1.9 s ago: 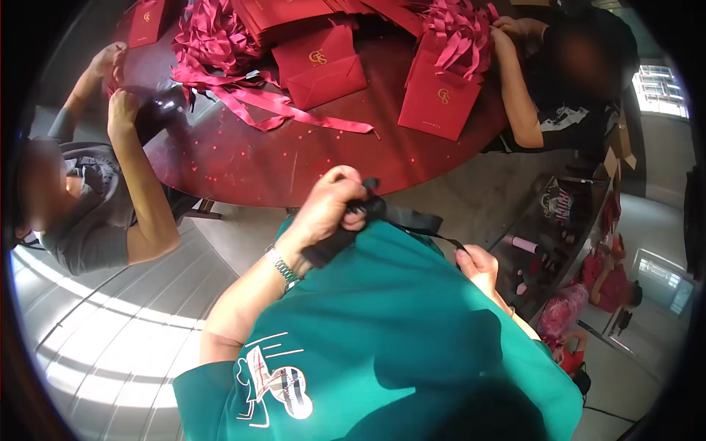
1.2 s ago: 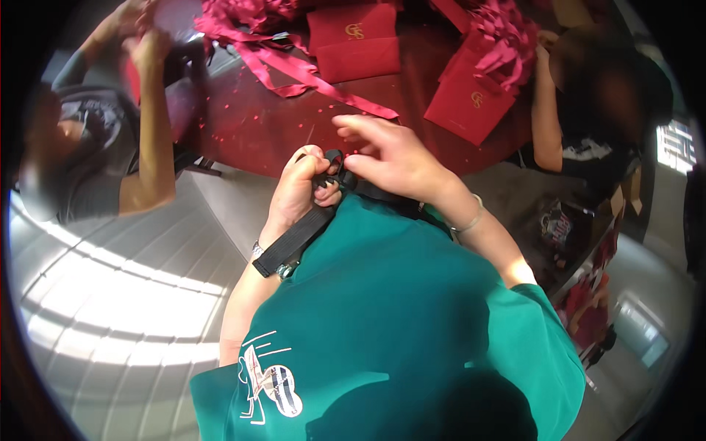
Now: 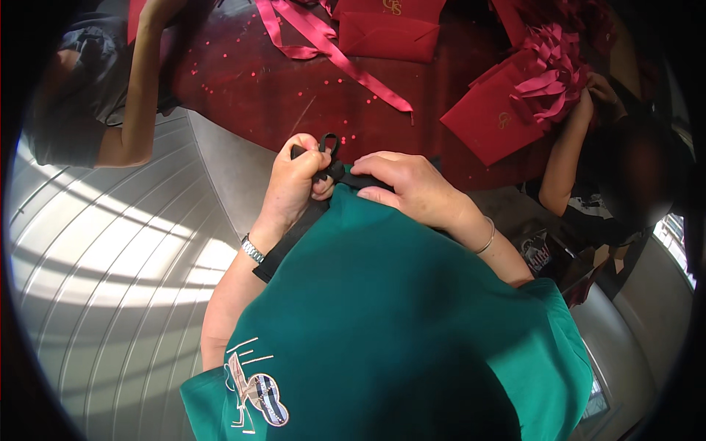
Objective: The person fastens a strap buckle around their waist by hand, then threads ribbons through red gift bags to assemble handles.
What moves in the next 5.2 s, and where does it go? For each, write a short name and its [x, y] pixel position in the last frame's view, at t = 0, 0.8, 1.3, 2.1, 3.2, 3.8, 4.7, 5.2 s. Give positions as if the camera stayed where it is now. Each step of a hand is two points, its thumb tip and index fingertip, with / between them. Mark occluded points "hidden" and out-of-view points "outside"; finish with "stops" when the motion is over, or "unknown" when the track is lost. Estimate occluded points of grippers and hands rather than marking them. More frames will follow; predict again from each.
left hand: [324, 157]/[312, 150] [320, 166]/[312, 157] [321, 162]/[310, 155] [285, 144]/[282, 108] [284, 216]/[295, 174] [202, 216]/[199, 214] [269, 286]/[273, 274] unknown
right hand: [364, 190]/[358, 175] [424, 203]/[429, 202] [426, 190]/[418, 167] [330, 191]/[326, 159] [327, 214]/[319, 188] [374, 185]/[368, 156] [428, 307]/[422, 298] [458, 214]/[448, 209]

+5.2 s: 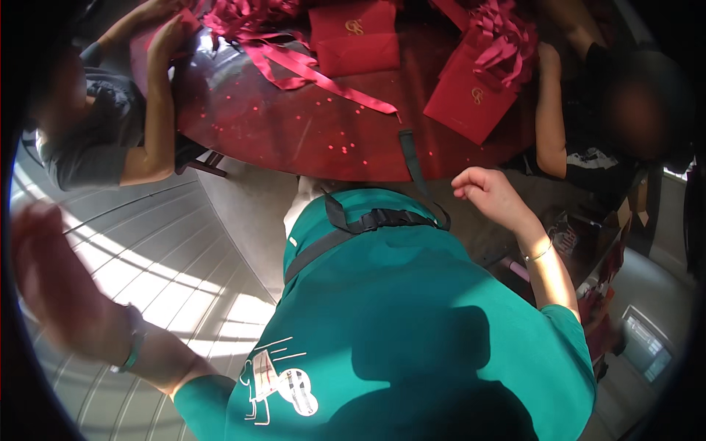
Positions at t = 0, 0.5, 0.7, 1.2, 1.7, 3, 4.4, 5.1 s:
red gift bag with gold logo: [356, 41] [356, 41] [356, 41] [358, 44] [332, 92] [287, 147] [289, 146] [279, 142]
pink satin ribbon: [331, 86] [331, 86] [288, 74] [331, 102] [278, 68] [335, 99] [279, 75] [282, 90]
right hand: [463, 194]/[453, 193] [326, 102]/[313, 90] [295, 89]/[295, 87] [381, 63]/[394, 46] [373, 104]/[374, 85] [410, 136]/[401, 106] [285, 97]/[296, 96] [287, 95]/[279, 86]

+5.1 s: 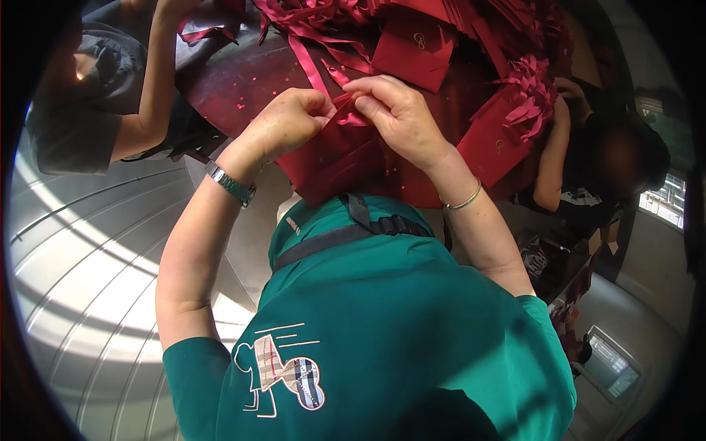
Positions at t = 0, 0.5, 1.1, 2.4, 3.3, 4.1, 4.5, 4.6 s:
red gift bag with gold logo: [333, 154] [334, 158] [328, 153] [316, 163] [317, 177] stops
pink satin ribbon: [346, 99] [331, 104] [335, 109] [326, 113] [312, 110] [307, 160] [311, 155] [310, 155]
left hand: [327, 123]/[331, 121] [295, 90]/[296, 83] [291, 126]/[294, 114] [287, 143]/[293, 129] [295, 142]/[298, 134] [291, 144]/[297, 147] [301, 146]/[297, 153] [301, 143]/[296, 149]
right hand: [357, 108]/[349, 96] [354, 110]/[351, 107] [326, 66]/[331, 60] [311, 145]/[313, 143] [304, 141]/[309, 140] [306, 146]/[303, 139] [313, 150]/[309, 143] [315, 150]/[311, 142]

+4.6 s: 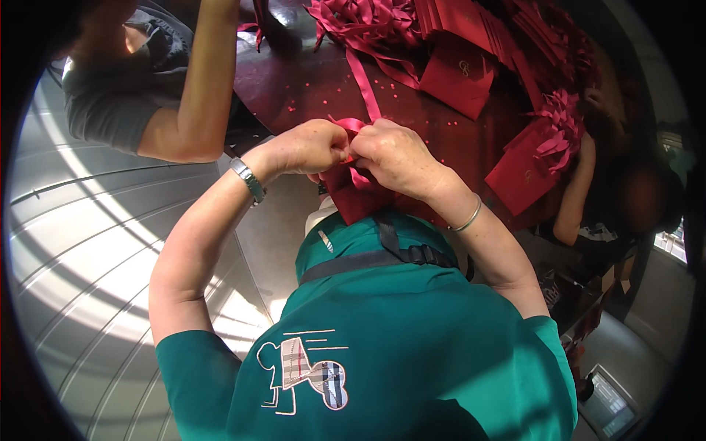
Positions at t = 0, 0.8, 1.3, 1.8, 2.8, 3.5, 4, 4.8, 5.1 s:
red gift bag with gold logo: [356, 187] [383, 169] [384, 173] [382, 175] [381, 176] [399, 190] [389, 173] [339, 152] [354, 146]
pink satin ribbon: [355, 165] [386, 142] [390, 146] [389, 146] [382, 144] [390, 149] [378, 140] [344, 96] [359, 90]
pink satin ribbon: [363, 84] [363, 84] [363, 84] [363, 84] [363, 84] [363, 84] [363, 84] [381, 119] [454, 133]
left hand: [348, 153]/[341, 158] [359, 139]/[376, 122] [388, 138]/[381, 135] [384, 141]/[382, 134] [362, 149]/[357, 135] [387, 167]/[384, 146] [358, 148]/[352, 132] [313, 137]/[313, 111] [321, 106]/[316, 89]
right hand: [361, 161]/[358, 153] [401, 105]/[393, 98] [383, 126]/[389, 130] [386, 125]/[386, 129] [402, 142]/[409, 139] [384, 133]/[392, 142] [438, 129]/[428, 119] [429, 175]/[428, 169] [489, 190]/[493, 168]

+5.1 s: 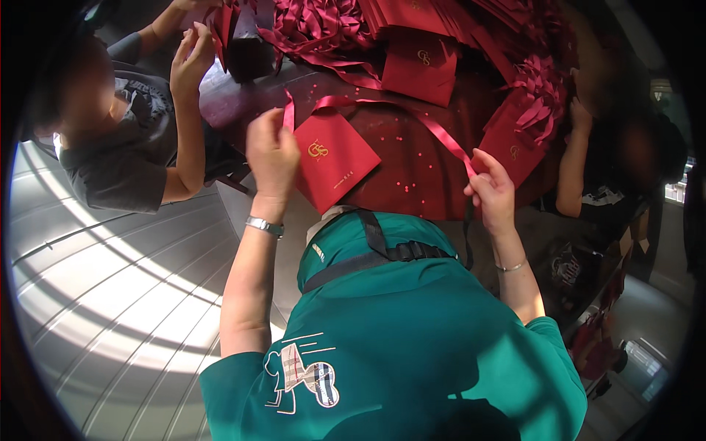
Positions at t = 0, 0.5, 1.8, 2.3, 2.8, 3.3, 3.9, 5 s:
red gift bag with gold logo: [328, 159] [353, 178] [357, 192] [352, 189] [353, 183] [356, 177] stops
pink satin ribbon: [322, 105] [362, 122] [364, 126] [366, 126] [360, 137] [348, 129] [352, 122] [343, 115]
pink satin ribbon: [430, 125] [429, 146] [434, 148] [434, 150] [379, 169] [379, 154] [400, 156] [396, 155]
left hand: [289, 127]/[281, 113] [342, 142]/[340, 133] [350, 148]/[352, 140] [351, 148]/[357, 142] [353, 150]/[358, 145] [329, 121]/[332, 112] [318, 156]/[318, 140] [320, 157]/[324, 139]
right hand: [472, 175]/[473, 152] [397, 168]/[388, 147] [367, 147]/[372, 148] [361, 155]/[365, 158] [368, 145]/[367, 140] [381, 141]/[378, 137] [443, 129]/[438, 116] [429, 109]/[424, 100]

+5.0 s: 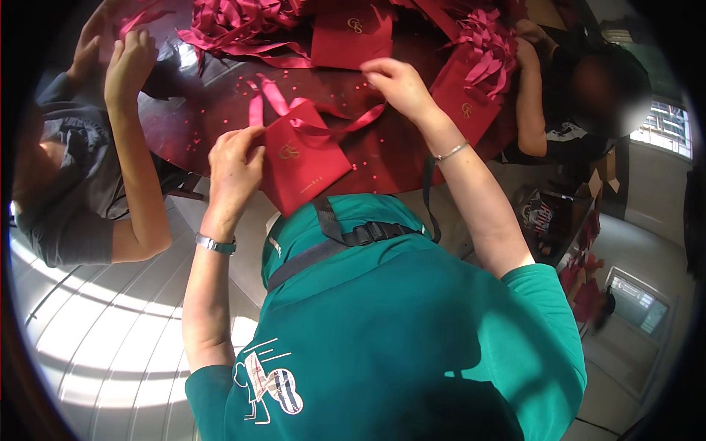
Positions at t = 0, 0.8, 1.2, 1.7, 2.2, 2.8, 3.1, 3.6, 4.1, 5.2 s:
red gift bag with gold logo: [300, 158] [293, 159] [293, 172] [289, 174] [292, 176] [304, 171] [317, 171] [322, 169] [318, 166] [317, 156]
pink satin ribbon: [276, 99] [260, 106] [269, 104] [265, 105] [269, 103] [294, 85] [298, 85] [304, 85] [310, 86] [313, 90]
pink satin ribbon: [340, 130] [364, 135] [286, 124] [282, 127] [284, 127] [320, 177] [329, 174] [332, 175] [334, 167] [311, 125]
left hand: [259, 149]/[260, 128] [240, 156]/[236, 147] [258, 158]/[256, 151] [258, 152]/[257, 148] [257, 150]/[258, 146] [270, 163]/[268, 156] [274, 160]/[273, 157] [278, 148]/[282, 139] [288, 136]/[291, 129] [290, 134]/[282, 126]
right hand: [368, 77]/[362, 68] [379, 149]/[376, 147] [274, 152]/[270, 143] [268, 145]/[269, 141] [269, 150]/[266, 149] [276, 128]/[269, 128] [285, 145]/[300, 139] [295, 134]/[310, 133] [300, 124]/[308, 123] [340, 69]/[340, 63]

